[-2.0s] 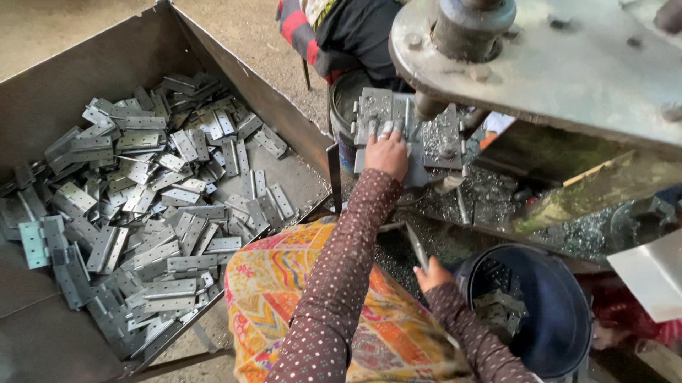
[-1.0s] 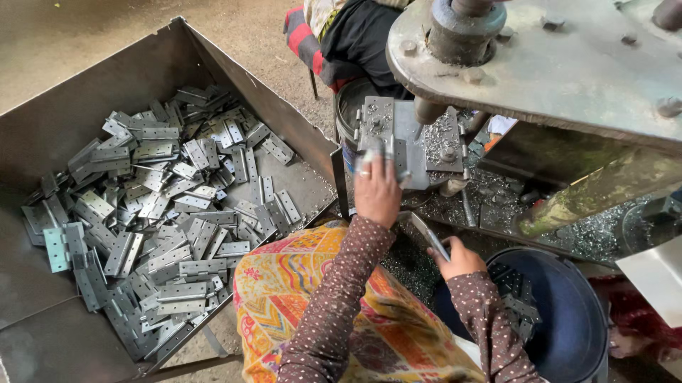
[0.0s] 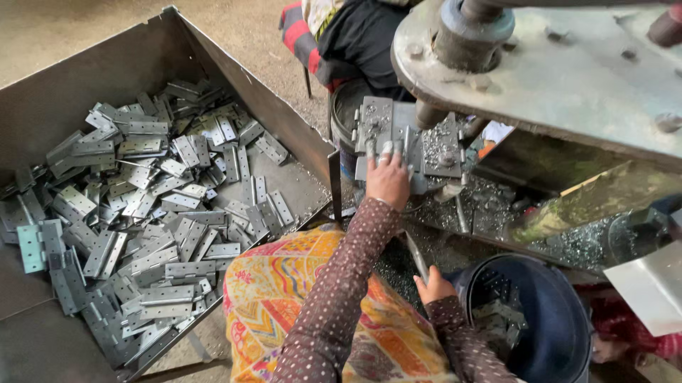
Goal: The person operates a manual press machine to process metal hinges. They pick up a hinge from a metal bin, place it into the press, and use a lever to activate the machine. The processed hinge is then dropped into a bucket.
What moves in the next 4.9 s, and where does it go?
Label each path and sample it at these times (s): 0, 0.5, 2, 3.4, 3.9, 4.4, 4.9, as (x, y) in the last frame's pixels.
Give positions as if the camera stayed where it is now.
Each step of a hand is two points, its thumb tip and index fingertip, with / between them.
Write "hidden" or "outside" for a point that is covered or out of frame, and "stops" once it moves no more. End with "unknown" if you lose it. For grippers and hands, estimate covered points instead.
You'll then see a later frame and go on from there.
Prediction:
metal press lever: (417, 256) (416, 258) (435, 233) (419, 249) (421, 245) (420, 249) (424, 242)
steel hinge: (405, 149) (402, 135) (406, 113) (406, 113) (406, 113) (406, 113) hidden
steel hinge: hidden hidden (196, 228) (404, 156) (404, 148) (406, 151) (407, 133)
left hand: (405, 171)/(402, 165) (400, 165)/(399, 160) (198, 261)/(204, 253) (404, 178)/(399, 169) (406, 169)/(402, 165) (410, 164)/(399, 160) (402, 162)/(400, 161)
right hand: (417, 272)/(437, 260) (417, 273)/(433, 267) (431, 260)/(447, 260) (415, 273)/(430, 262) (420, 270)/(430, 263) stops

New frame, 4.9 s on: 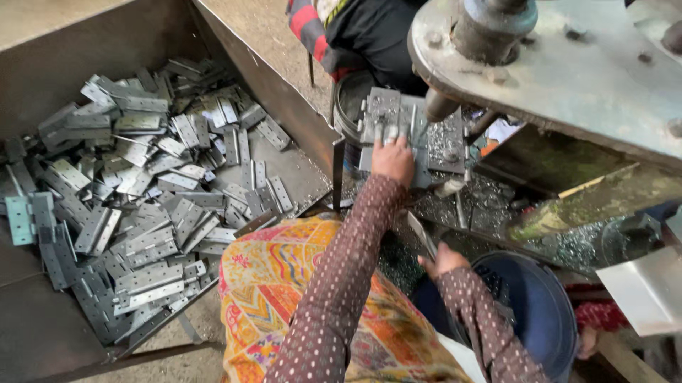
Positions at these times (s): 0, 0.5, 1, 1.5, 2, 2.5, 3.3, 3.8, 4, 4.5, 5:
metal press lever: (423, 236) (424, 231) (427, 231) (422, 229) (419, 244) (417, 240) (415, 246) (417, 248) (421, 245) (441, 229) (442, 230)
steel hinge: (412, 126) (409, 139) (415, 153) (406, 161) (412, 149) (410, 145) (409, 125) (415, 117) (401, 124) (409, 118) (409, 118)
left hand: (405, 155)/(404, 154) (407, 171)/(403, 172) (422, 170)/(422, 164) (416, 179)/(399, 167) (412, 170)/(406, 153) (410, 169)/(405, 158) (411, 152)/(405, 151) (410, 150)/(407, 144) (390, 174)/(388, 175) (194, 224)/(184, 208) (193, 217)/(193, 212)
right hand: (421, 263)/(441, 258) (430, 249)/(445, 245) (431, 242)/(445, 234) (424, 254)/(441, 244) (415, 261)/(431, 253) (414, 260)/(429, 251) (414, 261)/(428, 257) (415, 264)/(428, 258) (416, 263)/(430, 254) (440, 254)/(458, 253) (437, 253)/(456, 250)

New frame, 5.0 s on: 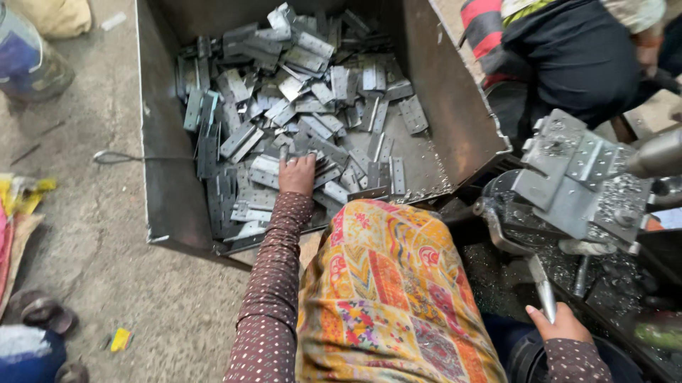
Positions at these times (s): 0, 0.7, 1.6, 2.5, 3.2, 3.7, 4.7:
metal press lever: (542, 285) (524, 286) (499, 291) (498, 286) (511, 285) (524, 275) (499, 286)
steel hinge: (298, 147) (565, 213) (562, 185) (573, 166) (577, 160) (557, 224) (568, 192)
left hand: (309, 163)/(311, 158) (556, 242)/(551, 212) (560, 199)/(550, 186) (557, 189)/(552, 180) (557, 189)/(549, 185) (556, 228)/(557, 222) (550, 215)/(546, 202)
right hand: (527, 305)/(548, 312) (511, 303)/(535, 307) (494, 306)/(518, 304) (489, 302)/(506, 306) (503, 301)/(526, 302) (533, 292)/(551, 290) (486, 300)/(509, 298)

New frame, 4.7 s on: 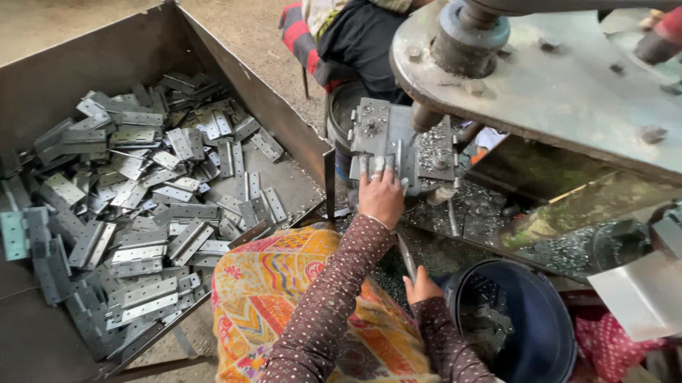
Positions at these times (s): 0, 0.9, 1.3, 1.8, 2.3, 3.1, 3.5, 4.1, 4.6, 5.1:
metal press lever: (407, 257) (406, 261) (404, 258) (410, 258) (427, 248) (416, 242) (417, 242) (409, 257) (412, 254) (410, 261)
steel hinge: (399, 162) (394, 147) (394, 140) (398, 132) (402, 127) (402, 127) (402, 127) (402, 127) (402, 127) hidden
steel hinge: hidden hidden hidden hidden (188, 220) (348, 146) (390, 176) (401, 157) (401, 149) (400, 150)
left hand: (397, 185)/(392, 175) (393, 174)/(392, 168) (394, 173)/(388, 166) (397, 167)/(395, 162) (212, 227)/(204, 208) (339, 179)/(340, 157) (402, 202)/(383, 178) (399, 185)/(395, 171) (401, 172)/(397, 163) (395, 175)/(393, 172)
right hand: (402, 274)/(419, 263) (405, 278)/(421, 268) (404, 274)/(419, 264) (404, 279)/(418, 275) (424, 274)/(438, 273) (415, 263)/(434, 261) (411, 264)/(435, 259) (405, 279)/(421, 271) (408, 277)/(427, 272) (410, 275)/(427, 272)

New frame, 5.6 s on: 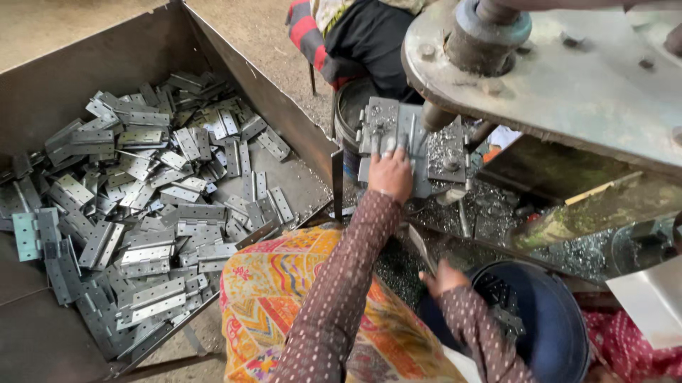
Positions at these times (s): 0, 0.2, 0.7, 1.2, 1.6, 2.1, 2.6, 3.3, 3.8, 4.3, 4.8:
metal press lever: (423, 251) (416, 260) (429, 242) (423, 242) (426, 247) (420, 251) (421, 243) (414, 264) (431, 250) stops
steel hinge: (411, 134) (409, 127) (423, 202) (395, 160) (411, 164) (406, 159) (407, 141) (409, 134) (410, 123) stops
steel hinge: hidden hidden hidden hidden hidden hidden hidden hidden hidden (271, 182) (390, 170)
left hand: (407, 165)/(403, 159) (407, 158)/(404, 157) (412, 216)/(410, 202) (404, 184)/(402, 172) (416, 188)/(408, 170) (406, 178)/(401, 162) (404, 167)/(401, 157) (408, 164)/(402, 157) (283, 184)/(288, 174) (270, 185)/(278, 178) (395, 196)/(406, 176)
right hand: (421, 276)/(438, 274) (417, 273)/(430, 271) (431, 248)/(455, 233) (433, 256)/(448, 241) (420, 265)/(441, 254) (420, 271)/(436, 267) (420, 273)/(438, 266) (413, 281)/(427, 276) (427, 275)/(445, 273) (430, 272)/(449, 269) (420, 270)/(441, 264)

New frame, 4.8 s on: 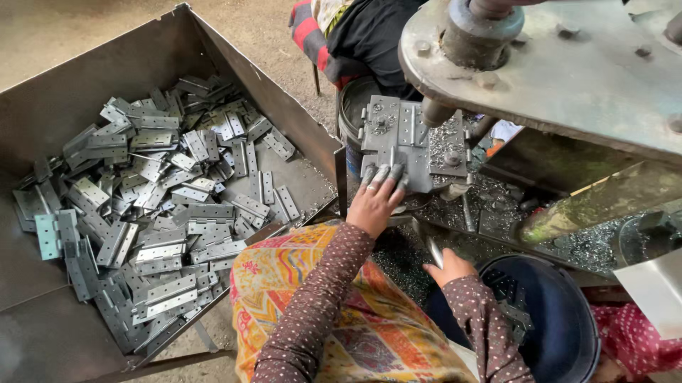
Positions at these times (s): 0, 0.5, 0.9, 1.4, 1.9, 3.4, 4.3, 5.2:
metal press lever: (432, 246) (431, 242) (426, 247) (423, 250) (425, 252) (427, 238) (428, 240) (421, 257)
steel hinge: (390, 167) (410, 168) (410, 149) (410, 153) (412, 147) (409, 144) (396, 166) (411, 146)
left hand: (396, 193)/(406, 173) (412, 191)/(406, 171) (411, 172)/(405, 157) (409, 175)/(404, 163) (408, 185)/(407, 174) (408, 181)/(408, 181) (401, 192)/(392, 172) (413, 163)/(408, 152)

